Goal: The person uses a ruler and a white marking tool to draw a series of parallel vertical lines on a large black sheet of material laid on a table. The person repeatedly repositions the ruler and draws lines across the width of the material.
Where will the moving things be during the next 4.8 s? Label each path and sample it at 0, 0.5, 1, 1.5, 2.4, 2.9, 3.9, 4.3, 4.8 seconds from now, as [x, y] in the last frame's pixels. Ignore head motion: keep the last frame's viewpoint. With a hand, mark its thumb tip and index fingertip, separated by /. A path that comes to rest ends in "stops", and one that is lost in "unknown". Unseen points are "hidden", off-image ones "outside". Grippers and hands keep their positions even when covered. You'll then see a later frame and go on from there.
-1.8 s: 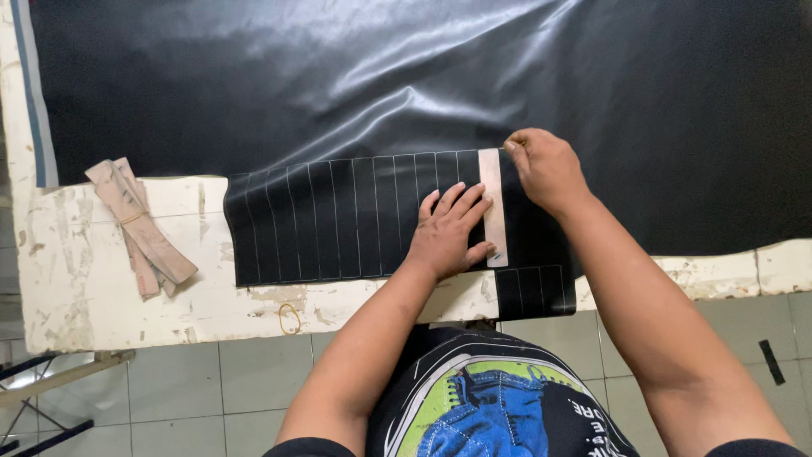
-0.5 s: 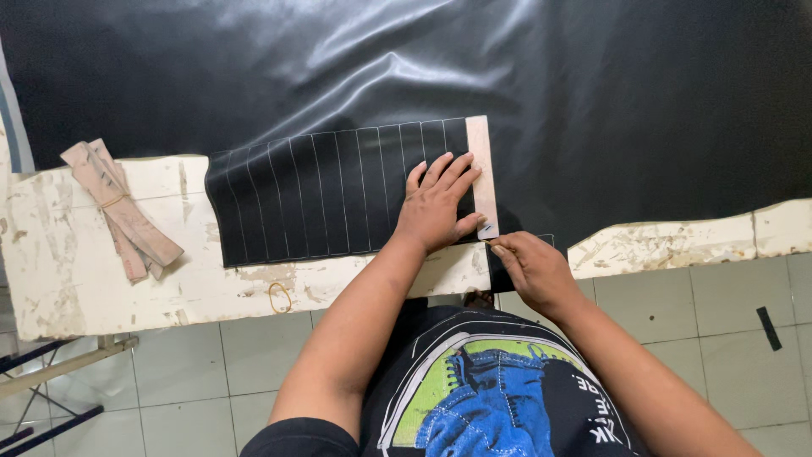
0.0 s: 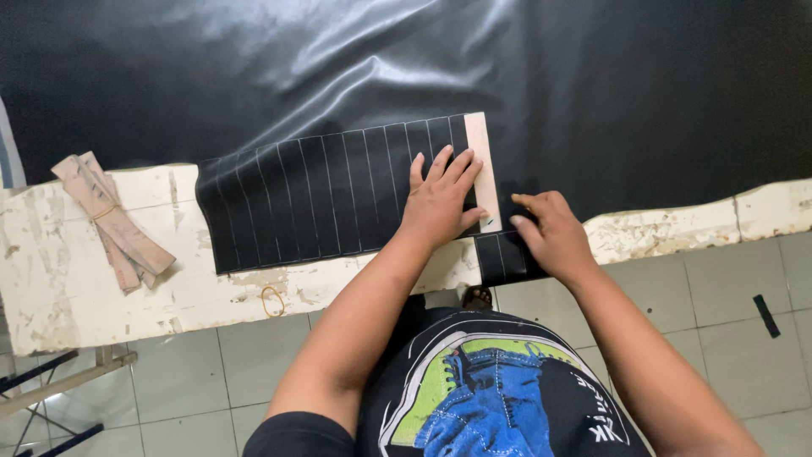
thin gold marking pen: [523, 206] hidden hidden hidden [544, 184] [493, 106] [519, 224] [512, 205] [517, 227]
right hand: [517, 221]/[517, 199] [505, 232]/[507, 200] [505, 231]/[507, 200] [503, 230]/[507, 200] [551, 143]/[547, 157] [491, 93]/[485, 97] [522, 225]/[522, 219] [517, 206]/[518, 201] [523, 233]/[523, 226]

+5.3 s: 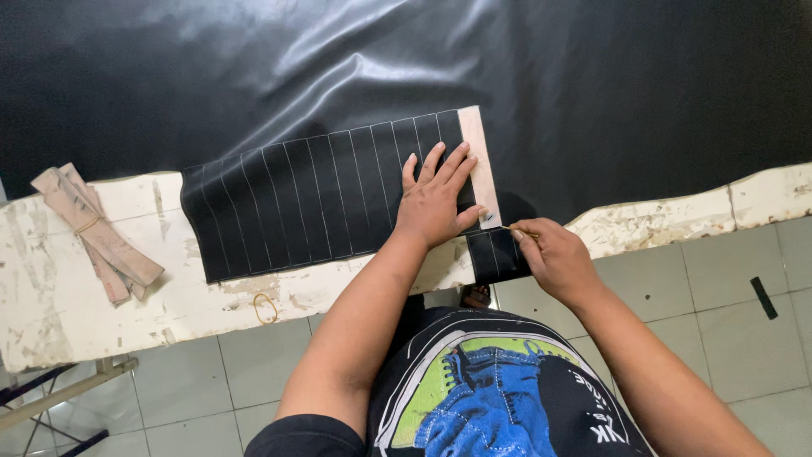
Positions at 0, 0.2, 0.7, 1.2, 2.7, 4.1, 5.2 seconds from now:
pale pink flat ruler strip: [480, 168] [479, 167] [479, 166] [561, 202] [497, 160] stops
thin gold marking pen: [509, 228] [499, 232] [516, 202] hidden [519, 175] [530, 181] [526, 153]
left hand: [483, 213]/[472, 158] [483, 212]/[472, 157] [480, 210]/[484, 164] [452, 225]/[441, 190] [492, 199]/[488, 150] [496, 201]/[487, 153] [504, 203]/[493, 156]
right hand: [517, 235]/[516, 229] [503, 238]/[501, 231] [527, 217]/[517, 203] [518, 212]/[525, 189] [505, 188]/[513, 167] [518, 202]/[511, 173] [525, 153]/[520, 152]

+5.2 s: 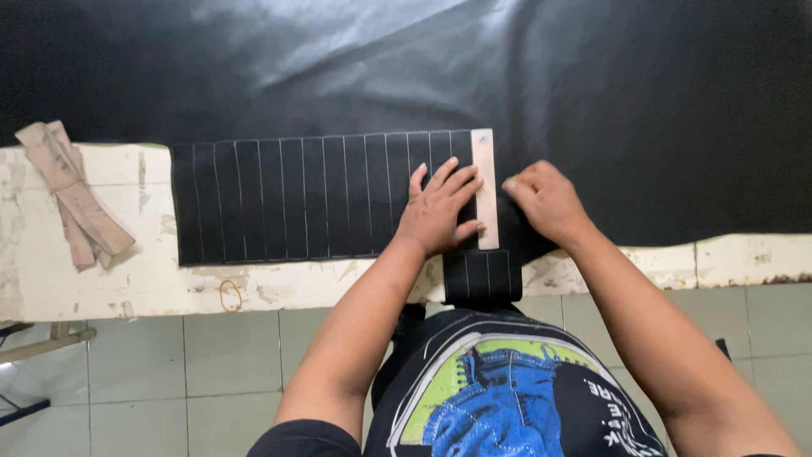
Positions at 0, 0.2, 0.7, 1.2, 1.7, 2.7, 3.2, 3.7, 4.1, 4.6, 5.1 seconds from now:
pale pink flat ruler strip: [485, 189] [485, 190] [484, 191] [484, 191] [484, 190] [484, 189] [484, 189] [483, 190] [483, 189] [502, 189] [503, 189]
thin gold marking pen: [510, 183] [510, 147] [485, 127] [499, 127] [504, 243] [494, 252] [506, 247] [514, 211] [521, 182] [526, 205] [526, 200]
left hand: [483, 228]/[480, 181] [483, 228]/[481, 180] [484, 230]/[486, 189] [485, 230]/[485, 190] [484, 230]/[484, 188] [483, 229]/[485, 186] [483, 229]/[486, 186] [483, 229]/[483, 188] [478, 232]/[477, 174] [496, 231]/[496, 175] [499, 231]/[498, 174]
right hand: [509, 183]/[505, 181] [514, 123]/[509, 130] [488, 112]/[483, 118] [500, 120]/[501, 120] [507, 246]/[506, 241] [499, 262]/[495, 253] [512, 256]/[509, 248] [496, 167]/[497, 163] [523, 186]/[519, 178] [514, 232]/[514, 191] [513, 233]/[513, 193]

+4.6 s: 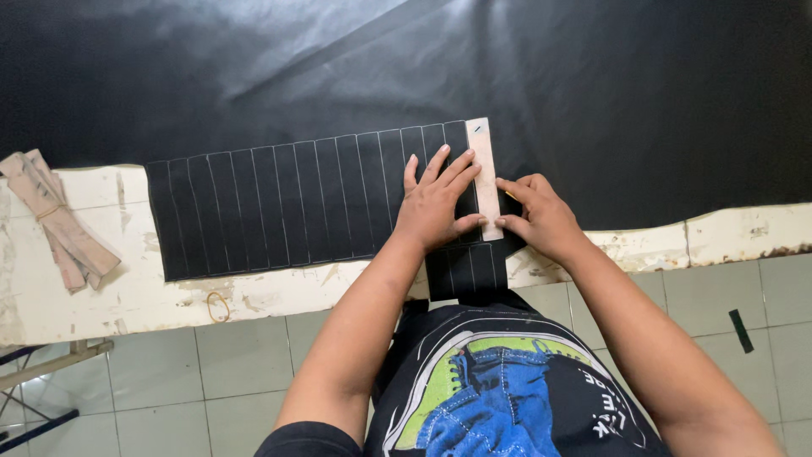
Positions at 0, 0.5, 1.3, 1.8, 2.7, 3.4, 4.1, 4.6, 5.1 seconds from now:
thin gold marking pen: [510, 194] [509, 189] [508, 180] [488, 115] [495, 117] [504, 210] [504, 241] [494, 242] [511, 211]
left hand: [481, 223]/[477, 165] [484, 222]/[478, 165] [484, 224]/[487, 175] [485, 224]/[487, 177] [487, 223]/[488, 176] [485, 223]/[486, 175] [484, 222]/[484, 175] [476, 220]/[475, 172] [465, 214]/[467, 166]
right hand: [500, 222]/[497, 181] [499, 223]/[497, 182] [505, 180]/[507, 177] [491, 102]/[485, 106] [495, 111]/[494, 110] [510, 216]/[509, 209] [506, 249]/[503, 241] [494, 244]/[493, 236] [513, 210]/[507, 197]

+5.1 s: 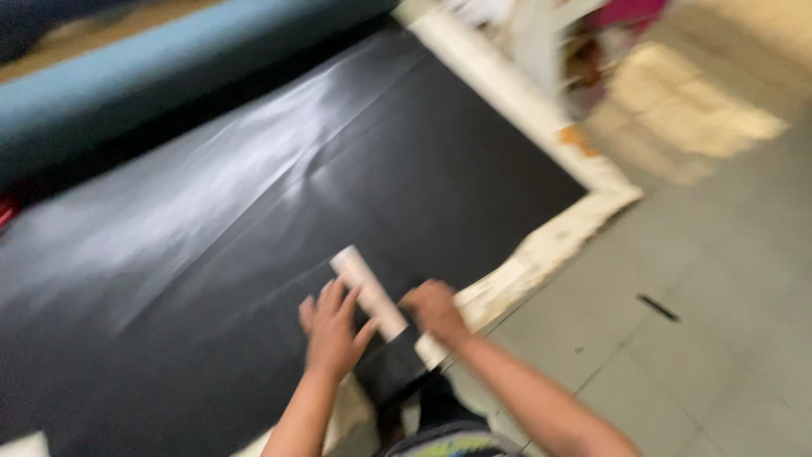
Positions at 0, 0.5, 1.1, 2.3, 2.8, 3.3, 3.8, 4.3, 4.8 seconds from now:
thin gold marking pen: [406, 305] [426, 285] [430, 281] [422, 291] [417, 293] stops
left hand: [376, 326]/[357, 288] [204, 402]/[173, 392] [156, 442]/[130, 430] [259, 373]/[236, 357] [300, 350]/[279, 332] [339, 337]/[322, 315] [351, 340]/[336, 313] [357, 340]/[358, 310] [388, 360]/[357, 311]
right hand: [407, 302]/[397, 295] [425, 289]/[425, 284] [427, 287]/[431, 284] [422, 295]/[419, 287] [418, 297]/[417, 290] stops

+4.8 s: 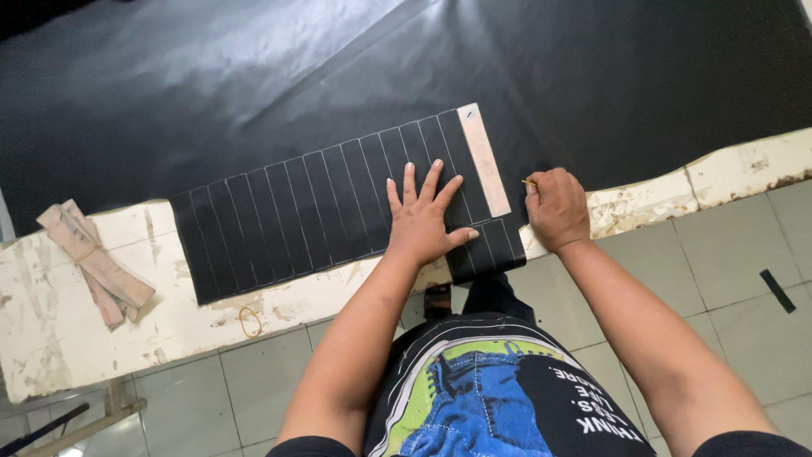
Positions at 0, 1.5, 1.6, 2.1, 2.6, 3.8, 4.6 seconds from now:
pale pink flat ruler strip: [483, 160] [505, 155] stops
thin gold marking pen: [529, 182] [517, 180] [518, 181] [520, 183] [523, 185] [519, 141] [493, 97]
left hand: [475, 238]/[458, 179] [497, 193]/[487, 147] stops
right hand: [527, 184]/[528, 177] [508, 187]/[520, 172] [508, 187]/[519, 172] [509, 189]/[511, 162] [510, 190]/[511, 163] [517, 153]/[513, 144] [496, 87]/[493, 88]

